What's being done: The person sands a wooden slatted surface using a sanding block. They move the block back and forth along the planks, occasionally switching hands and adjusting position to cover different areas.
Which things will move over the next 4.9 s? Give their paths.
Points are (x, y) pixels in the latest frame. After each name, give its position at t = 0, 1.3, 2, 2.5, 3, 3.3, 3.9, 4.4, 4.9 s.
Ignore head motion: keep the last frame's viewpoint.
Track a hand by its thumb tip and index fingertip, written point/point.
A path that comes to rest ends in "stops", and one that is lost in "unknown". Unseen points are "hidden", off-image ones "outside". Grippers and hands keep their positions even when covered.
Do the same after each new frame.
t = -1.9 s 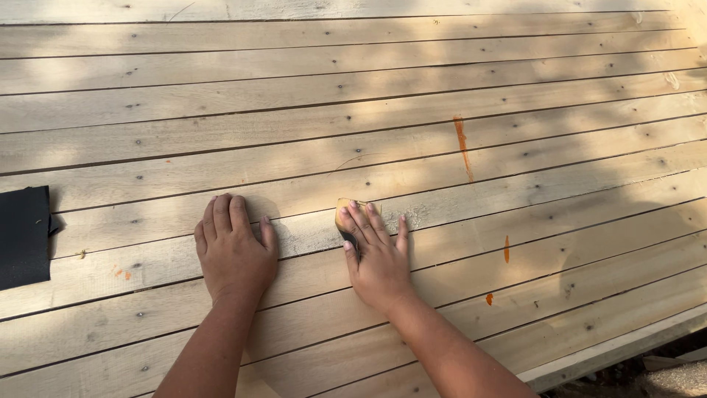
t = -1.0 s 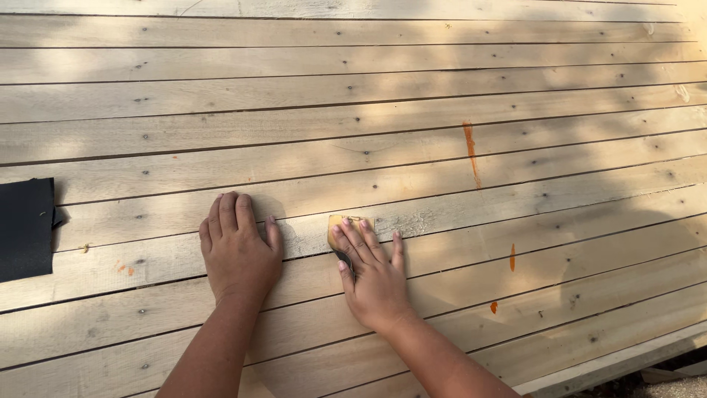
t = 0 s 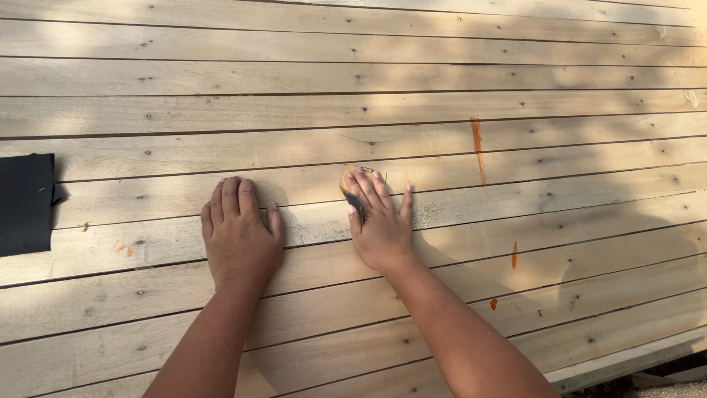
folded tan and black sandpaper: (356, 186) (274, 225) (270, 225) (239, 232) (242, 199) (211, 224) (196, 154) (199, 169) (376, 157)
left hand: (273, 207)/(246, 180) (137, 236)/(132, 201) (135, 226)/(141, 203) (132, 224)/(143, 207) (134, 225)/(146, 210) (127, 225)/(143, 208) (132, 229)/(144, 209) (132, 230)/(144, 210) (123, 229)/(135, 209)
right hand: (351, 210)/(350, 176) (269, 262)/(265, 223) (271, 260)/(265, 224) (242, 272)/(235, 235) (236, 238)/(232, 197) (206, 259)/(197, 217) (195, 184)/(180, 149) (195, 201)/(181, 165) (363, 173)/(370, 141)

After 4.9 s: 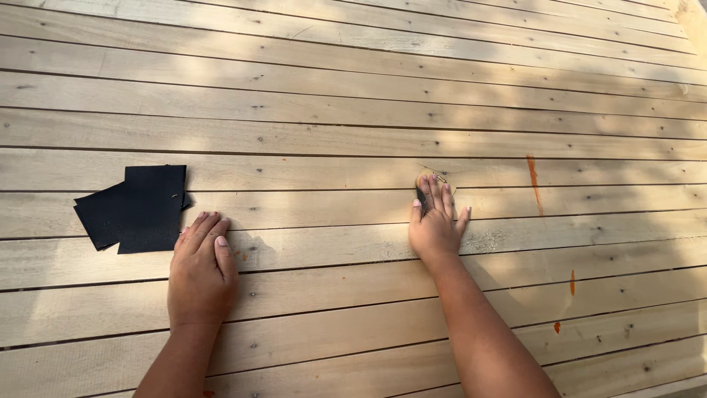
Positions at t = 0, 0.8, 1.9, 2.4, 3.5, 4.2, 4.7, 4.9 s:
folded tan and black sandpaper: (430, 187) (257, 215) (280, 186) (272, 183) (433, 202) (425, 196) (220, 202) (416, 219)
left hand: (219, 238)/(225, 220) (255, 230)/(250, 220) (281, 188)/(271, 207) (269, 186)/(256, 204) (427, 208)/(421, 214) (418, 198)/(414, 203) (223, 203)/(217, 228) (408, 226)/(404, 230)
right hand: (417, 201)/(424, 172) (375, 248)/(381, 213) (448, 225)/(464, 198) (453, 223)/(468, 195) (458, 222)/(470, 193) (457, 223)/(469, 193) (457, 221)/(469, 191) (464, 221)/(471, 193)

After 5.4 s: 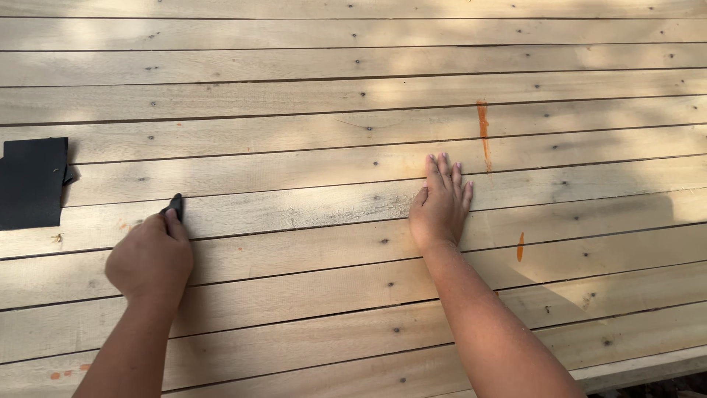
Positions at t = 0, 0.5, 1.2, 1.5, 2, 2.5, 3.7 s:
folded tan and black sandpaper: (173, 209) (370, 224) (390, 191) (93, 216) (370, 211) (351, 234) (126, 302)
left hand: (172, 213)/(170, 237) (371, 223)/(361, 231) (382, 195)/(376, 204) (105, 213)/(107, 247) (362, 219)/(355, 227) (344, 238)/(335, 250) (132, 301)/(122, 328)
right hand: (425, 186)/(433, 153) (418, 207)/(436, 176) (417, 210)/(436, 178) (421, 204)/(439, 172) (427, 203)/(442, 172) (422, 202)/(440, 170) (413, 213)/(431, 183)

